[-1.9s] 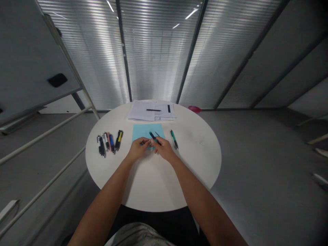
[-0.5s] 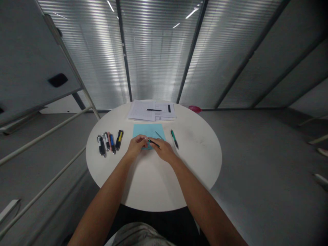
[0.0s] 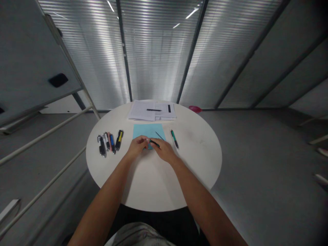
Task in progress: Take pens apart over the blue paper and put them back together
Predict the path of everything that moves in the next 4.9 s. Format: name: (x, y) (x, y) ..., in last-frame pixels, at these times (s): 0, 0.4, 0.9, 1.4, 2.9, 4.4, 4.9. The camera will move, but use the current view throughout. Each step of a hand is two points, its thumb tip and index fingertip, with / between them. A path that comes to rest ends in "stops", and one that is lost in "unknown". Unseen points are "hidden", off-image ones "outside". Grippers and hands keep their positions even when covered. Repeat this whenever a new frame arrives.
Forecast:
green and black pen: (155, 143) (155, 144) (155, 143) (161, 138) (157, 143) stops
thin pen refill: (160, 136) (160, 136) (160, 136) (159, 136) (145, 136) (141, 135) (148, 138)
left hand: (150, 140)/(149, 141) (148, 139)/(150, 139) (150, 141)/(149, 141) (142, 139)/(144, 137) (147, 137)/(147, 141) (144, 135)/(143, 139) (151, 141)/(150, 143)
right hand: (152, 144)/(148, 139) (152, 144)/(149, 140) (152, 143)/(149, 141) (160, 140)/(159, 136) (153, 142)/(151, 140) (155, 141)/(151, 139) (153, 142)/(152, 141)

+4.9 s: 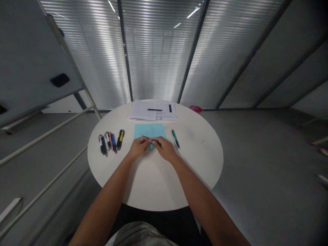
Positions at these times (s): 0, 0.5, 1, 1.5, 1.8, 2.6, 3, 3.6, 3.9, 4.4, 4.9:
green and black pen: (158, 143) (168, 134) (161, 140) (158, 142) stops
thin pen refill: (149, 138) (166, 131) (156, 136) (153, 139) (153, 140) (153, 140) (152, 141) hidden hidden hidden hidden
left hand: (151, 140)/(151, 143) (146, 141)/(148, 137) (148, 146)/(152, 143) (146, 145)/(149, 142) (146, 145)/(150, 141) (148, 145)/(151, 143) (148, 146)/(150, 145) (150, 143)/(152, 143) (151, 142)/(152, 142) (151, 142)/(151, 140) (151, 141)/(151, 139)
right hand: (154, 142)/(153, 141) (166, 134)/(163, 134) (156, 138)/(155, 139) (154, 140)/(153, 141) stops

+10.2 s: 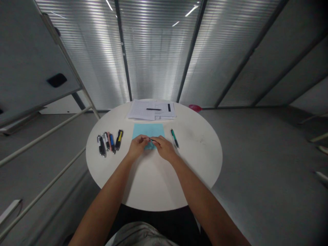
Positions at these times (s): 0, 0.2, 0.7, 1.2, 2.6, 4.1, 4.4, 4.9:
right hand: (154, 142)/(149, 138) (154, 142)/(149, 138) (153, 144)/(151, 142) (153, 144)/(151, 144) (153, 144)/(155, 145) stops

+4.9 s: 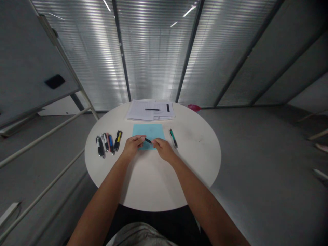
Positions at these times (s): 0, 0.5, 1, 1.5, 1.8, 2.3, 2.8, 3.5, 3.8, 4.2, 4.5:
green and black pen: (152, 142) (152, 142) (151, 142) (151, 142) (156, 134) (165, 137) (167, 137) (169, 139) (164, 137) (161, 136) (159, 136)
left hand: (145, 139)/(145, 137) (144, 138)/(145, 136) (143, 138)/(144, 136) (143, 137)/(143, 137) (144, 137)/(144, 136) (146, 143)/(148, 142) stops
right hand: (152, 142)/(152, 146) (151, 143)/(152, 143) (152, 143)/(153, 143) (153, 139)/(152, 141) (169, 129)/(158, 133) (177, 129)/(171, 135) (180, 129)/(174, 136) (169, 129)/(170, 134) (170, 128)/(160, 133) (156, 136)/(157, 138) (153, 139)/(155, 139)

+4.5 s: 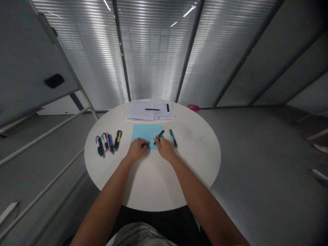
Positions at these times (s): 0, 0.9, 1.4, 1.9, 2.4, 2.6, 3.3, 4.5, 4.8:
green and black pen: (159, 137) (164, 140) (166, 142) (168, 144) (169, 145) (172, 146) (172, 135) (175, 136) (178, 138)
right hand: (154, 139)/(155, 139) (162, 141)/(163, 130) unknown

